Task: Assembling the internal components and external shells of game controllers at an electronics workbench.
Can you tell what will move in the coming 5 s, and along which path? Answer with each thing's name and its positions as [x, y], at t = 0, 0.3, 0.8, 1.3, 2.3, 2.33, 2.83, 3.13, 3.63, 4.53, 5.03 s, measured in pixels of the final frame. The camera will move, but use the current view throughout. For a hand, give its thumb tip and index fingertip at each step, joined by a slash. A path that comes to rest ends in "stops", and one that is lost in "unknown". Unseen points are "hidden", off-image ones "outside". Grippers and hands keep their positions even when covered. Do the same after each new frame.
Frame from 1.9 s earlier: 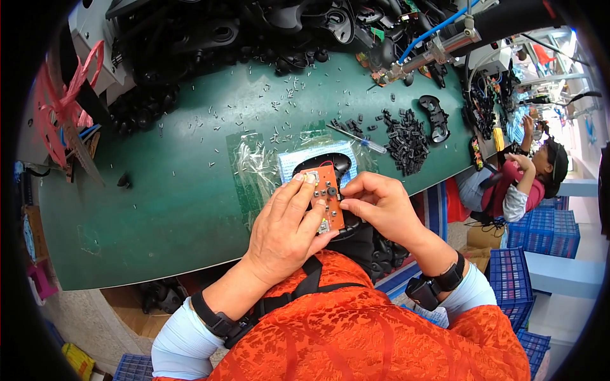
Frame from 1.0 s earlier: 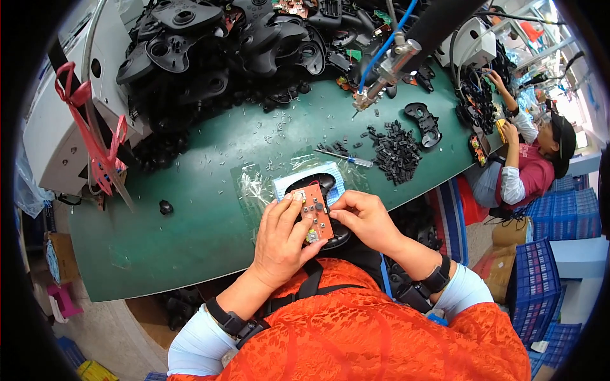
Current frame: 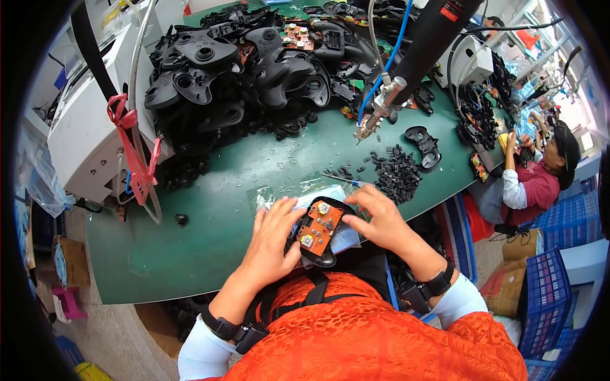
left hand: [296, 245]/[301, 211] [307, 255]/[290, 217] [294, 251]/[287, 214] [301, 270]/[290, 222] [291, 244]/[285, 229] [291, 244]/[285, 229] [285, 246]/[281, 229] [290, 251]/[286, 239] [308, 253]/[309, 227] [314, 249]/[316, 227] [237, 235]/[223, 212]
right hand: [347, 218]/[352, 204] [336, 223]/[341, 200] [336, 230]/[336, 203] [354, 227]/[359, 207] [348, 235]/[350, 212] [348, 236]/[351, 212] [347, 236]/[350, 212] [347, 239]/[351, 212] [358, 211]/[360, 197] [357, 173]/[359, 166] [358, 200]/[359, 191]

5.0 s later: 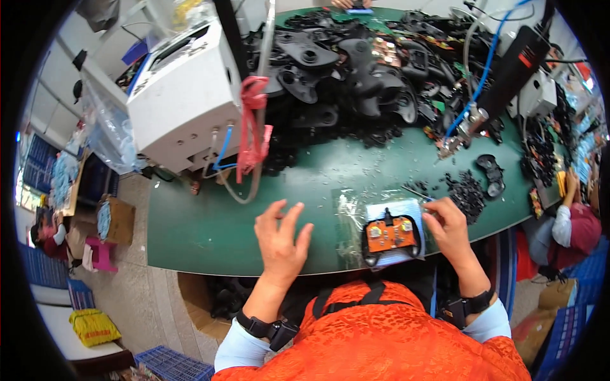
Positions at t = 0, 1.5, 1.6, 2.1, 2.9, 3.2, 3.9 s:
black thumbstick cap: hidden [365, 194] [368, 190] [391, 183] [407, 221] [404, 223] [400, 226]
left hand: [311, 230]/[303, 207] [318, 215]/[315, 208] [320, 221]/[318, 211] [315, 234]/[318, 217] [381, 244]/[387, 232] stops
right hand: [425, 216]/[428, 207] [367, 186]/[371, 174] [364, 192]/[368, 180] [389, 187]/[394, 180] [412, 224]/[414, 217] [411, 228]/[411, 219] [406, 231]/[402, 219]

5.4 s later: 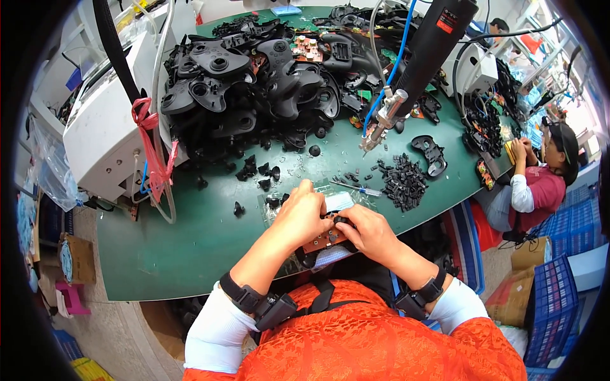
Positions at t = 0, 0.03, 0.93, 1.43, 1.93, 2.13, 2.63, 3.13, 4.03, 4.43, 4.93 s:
black thumbstick cap: hidden hidden [280, 203] [305, 232] [303, 230] [304, 231] [309, 234] stops
left hand: [329, 222]/[319, 211] [329, 222]/[319, 211] [287, 211]/[289, 196] [309, 237]/[309, 216] [308, 237]/[305, 221] [310, 239]/[306, 222] [319, 246]/[313, 225] [321, 247]/[316, 224] [317, 241]/[305, 213] [316, 241]/[308, 216] [320, 248]/[312, 215]
right hand: [340, 227]/[345, 218] [340, 227]/[345, 218] [338, 226]/[345, 219] [340, 225]/[346, 218] [339, 226]/[346, 219] [338, 228]/[342, 218] [342, 231]/[339, 217] [341, 230]/[340, 215] [318, 239]/[308, 227] [315, 239]/[311, 227] [315, 240]/[313, 228]

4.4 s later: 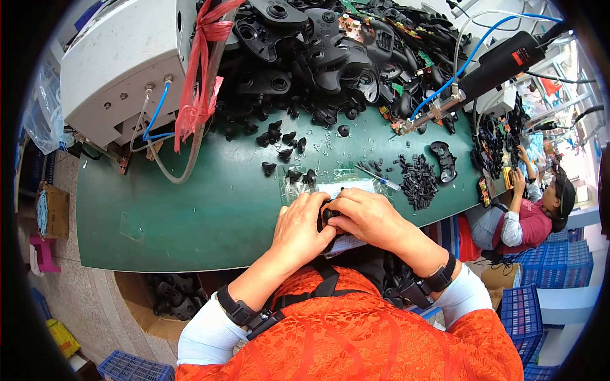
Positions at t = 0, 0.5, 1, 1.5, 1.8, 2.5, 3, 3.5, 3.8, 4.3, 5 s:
black controller base with orange circuit board: [337, 222] [337, 224] [338, 223] [350, 217] stops
black thumbstick cap: hidden hidden hidden [366, 211] [375, 202] [365, 210] stops
left hand: [331, 225]/[327, 198] [335, 233]/[332, 197] [337, 234]/[332, 200] [345, 234]/[347, 215] [345, 235]/[345, 220] [346, 235]/[343, 221] [345, 236]/[345, 220] [344, 235]/[344, 219] [344, 235]/[343, 219] [343, 234]/[342, 219] [332, 236]/[340, 212]
right hand: [335, 223]/[333, 210] [334, 225]/[335, 211] [335, 224]/[333, 208] [367, 224]/[365, 205] [375, 213]/[374, 198] [362, 218]/[370, 208] [356, 215]/[368, 205] [364, 215]/[365, 206] [363, 215]/[364, 203] [363, 213]/[361, 203] [395, 180]/[400, 172]

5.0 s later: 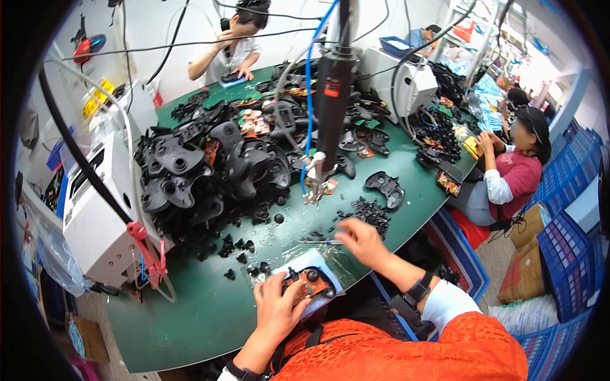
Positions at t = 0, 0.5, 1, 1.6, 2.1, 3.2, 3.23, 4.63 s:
black controller front shell: [386, 189] [383, 190] [394, 183] [282, 265] [297, 274] [315, 290] [317, 290] [328, 333]
left hand: [305, 303]/[299, 283] [289, 301]/[282, 285] [280, 291]/[268, 274] [293, 285]/[255, 244] [301, 297]/[286, 257] [236, 286]/[275, 258] [241, 287]/[278, 260] [308, 300]/[315, 296]
right hand: [338, 236]/[341, 226] [386, 187]/[395, 177] [396, 189]/[410, 169] [276, 294]/[273, 256] [299, 310]/[301, 261] [339, 294]/[331, 282] [340, 295]/[333, 282] [324, 320]/[329, 310]

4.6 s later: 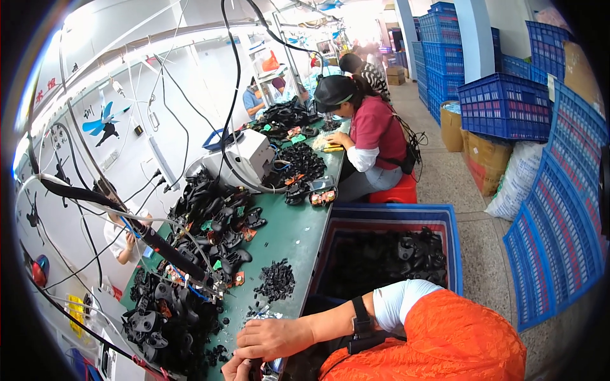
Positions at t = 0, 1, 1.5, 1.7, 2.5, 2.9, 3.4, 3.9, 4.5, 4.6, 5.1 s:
black controller base with orange circuit board: hidden hidden hidden hidden [261, 355] [261, 355] [261, 355] [270, 353] [273, 360] stops
black controller front shell: [254, 367] [257, 372] [255, 365] [255, 361] [252, 348] [244, 320] [264, 295] [275, 331] [274, 338] stops
left hand: [244, 356]/[254, 351] [242, 356]/[251, 354] [246, 362]/[251, 357] [245, 362]/[246, 359] outside/[173, 371] [180, 363]/[179, 353] [239, 343]/[236, 336] [257, 347]/[252, 343] [257, 352]/[254, 352] [258, 351]/[255, 351] [258, 347]/[256, 348]
right hand: [263, 362]/[238, 352] [264, 366]/[263, 360] [264, 370]/[259, 365] [269, 368]/[265, 362] [276, 338]/[268, 330] [268, 319]/[260, 309] [274, 294]/[271, 287] [285, 333]/[282, 322] [286, 341]/[286, 330] stops

